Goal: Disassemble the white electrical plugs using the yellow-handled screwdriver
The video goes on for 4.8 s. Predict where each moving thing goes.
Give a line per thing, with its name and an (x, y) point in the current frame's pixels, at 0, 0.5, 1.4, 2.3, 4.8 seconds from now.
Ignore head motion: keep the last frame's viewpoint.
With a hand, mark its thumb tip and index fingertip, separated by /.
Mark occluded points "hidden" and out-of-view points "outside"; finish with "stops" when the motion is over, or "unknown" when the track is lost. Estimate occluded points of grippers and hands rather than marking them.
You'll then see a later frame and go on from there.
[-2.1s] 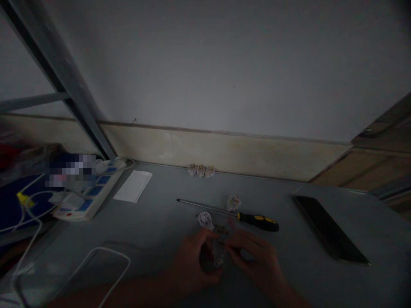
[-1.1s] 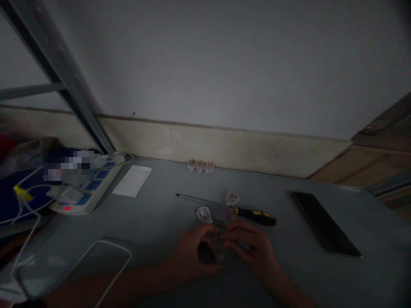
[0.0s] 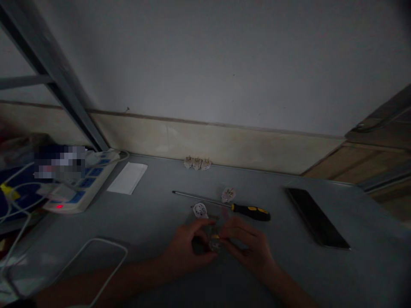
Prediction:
white plug cover: (200, 210) (200, 210) (200, 210) (200, 210) (207, 225)
brass plug pin: (214, 217) (214, 217) (217, 216) (218, 233) hidden
left hand: (214, 256)/(216, 224) (214, 256)/(218, 226) (214, 259)/(217, 229) (216, 255)/(211, 226) (204, 242)/(209, 215)
right hand: (221, 237)/(219, 239) (223, 239)/(215, 241) (223, 217)/(220, 218) (223, 236)/(223, 240) unknown

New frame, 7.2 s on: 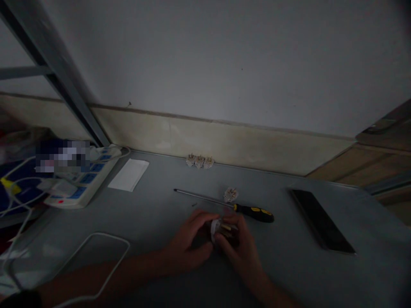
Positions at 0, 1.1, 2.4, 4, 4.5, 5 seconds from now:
clear plug body: (220, 231) (217, 242) (216, 243) (208, 240) stops
white plug cover: (214, 231) (217, 233) (218, 241) hidden hidden hidden
small screw: (194, 205) (194, 205) (194, 205) (197, 197) (201, 202) (201, 209)
left hand: (214, 246)/(222, 220) (218, 236)/(221, 231) (214, 235)/(218, 233) (199, 206)/(199, 210) (204, 208)/(200, 209) (204, 211)/(199, 212)
right hand: (215, 232)/(222, 225) (217, 239)/(221, 248) (212, 260)/(217, 252) unknown

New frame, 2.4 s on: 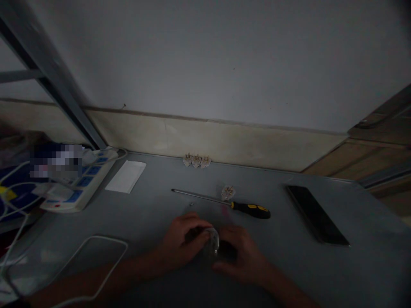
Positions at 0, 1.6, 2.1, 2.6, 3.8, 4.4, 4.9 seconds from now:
yellow and black screwdriver: (232, 204) hidden hidden hidden (283, 172) (294, 178) (276, 172)
small screw: (191, 204) (194, 196) (198, 201) (199, 208) hidden hidden hidden
left hand: (211, 233)/(215, 232) (196, 206)/(197, 209) (201, 207)/(198, 208) (201, 210)/(197, 211) (213, 237)/(206, 227) (208, 267)/(216, 228) (210, 264)/(214, 224)

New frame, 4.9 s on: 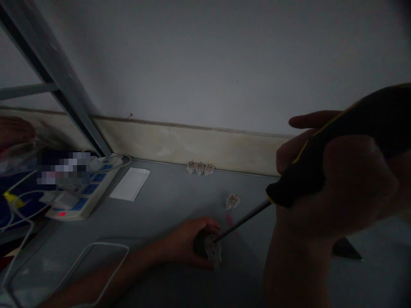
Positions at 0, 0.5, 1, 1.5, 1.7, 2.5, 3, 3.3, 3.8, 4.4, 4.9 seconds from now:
yellow and black screwdriver: (286, 190) (280, 187) (271, 186) (247, 180) (247, 180) (252, 186) (256, 186) (264, 191) (249, 182) (259, 186) (259, 189)
clear plug body: (213, 250) (214, 249) (215, 250) (212, 242) (212, 239) (213, 241) (213, 241) (213, 239) (214, 242) (213, 239) (212, 238)
left hand: (217, 278)/(219, 234) (217, 277)/(220, 235) (218, 276)/(219, 235) (214, 263)/(219, 229) (212, 258)/(221, 227) (213, 264)/(222, 225) (215, 269)/(219, 229) (211, 262)/(218, 231) (211, 263)/(219, 231) (210, 259)/(219, 227) (210, 261)/(219, 227)
right hand: (322, 132)/(306, 121) (312, 131)/(287, 126) (303, 128)/(277, 130) (236, 153)/(254, 131) (260, 155)/(260, 107) unknown

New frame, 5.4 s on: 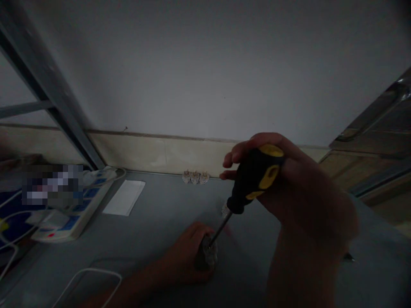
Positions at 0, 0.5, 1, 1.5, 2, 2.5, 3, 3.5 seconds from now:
yellow and black screwdriver: (241, 197) (242, 185) (242, 189) (240, 197) (238, 206) (249, 209) (246, 200) (243, 206)
right hand: (285, 156)/(257, 147) (286, 139)/(255, 136) (297, 137)/(256, 136) (262, 168)/(272, 153) (305, 168)/(254, 164) (273, 180)/(291, 160) (282, 167)/(272, 151) (281, 191)/(256, 159)

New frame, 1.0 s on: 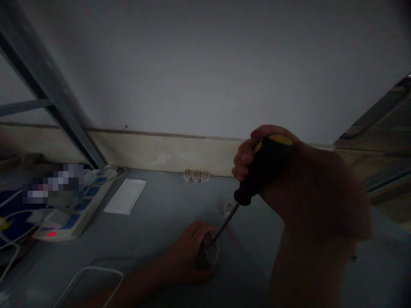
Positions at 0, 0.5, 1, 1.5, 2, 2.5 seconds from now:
yellow and black screwdriver: (247, 189) (246, 199) (244, 209) (255, 212) (252, 203) (249, 210)
right hand: (307, 134)/(261, 133) (270, 167)/(280, 151) (320, 168)/(262, 163) (281, 181)/(303, 159) (293, 167)/(280, 149) (292, 193)/(264, 158)

